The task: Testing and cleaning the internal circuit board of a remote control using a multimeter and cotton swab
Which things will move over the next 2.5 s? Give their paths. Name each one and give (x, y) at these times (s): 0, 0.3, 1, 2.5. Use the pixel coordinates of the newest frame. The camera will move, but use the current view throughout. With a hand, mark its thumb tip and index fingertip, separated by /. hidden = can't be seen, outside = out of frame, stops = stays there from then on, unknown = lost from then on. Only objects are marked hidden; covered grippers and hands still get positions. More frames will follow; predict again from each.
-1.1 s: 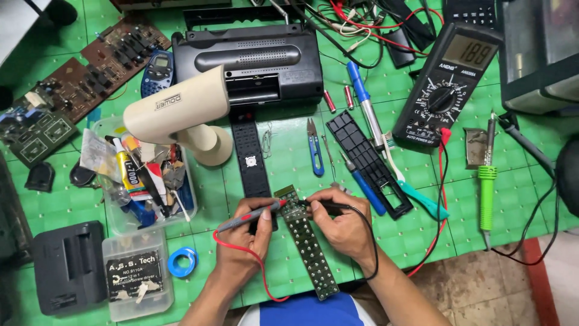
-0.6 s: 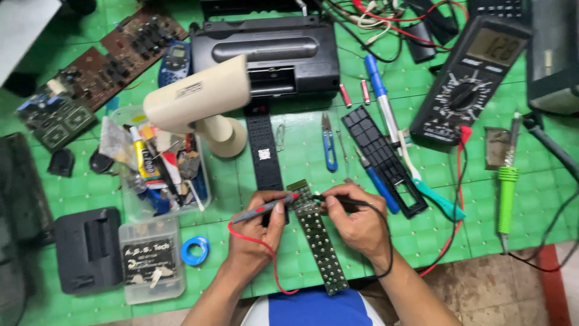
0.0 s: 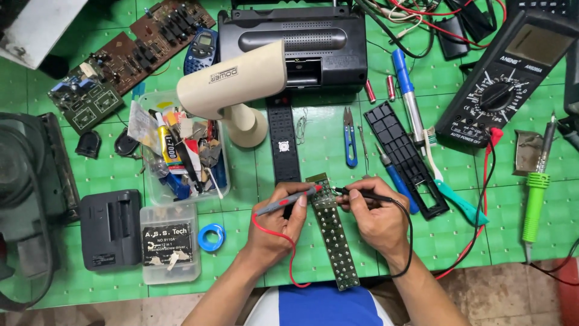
red and grey multimeter probe: (288, 200) (290, 200) (291, 199) (276, 204)
left hand: (303, 197)/(312, 188) (304, 196)/(312, 189) (306, 198)/(315, 189) (292, 201)/(298, 192)

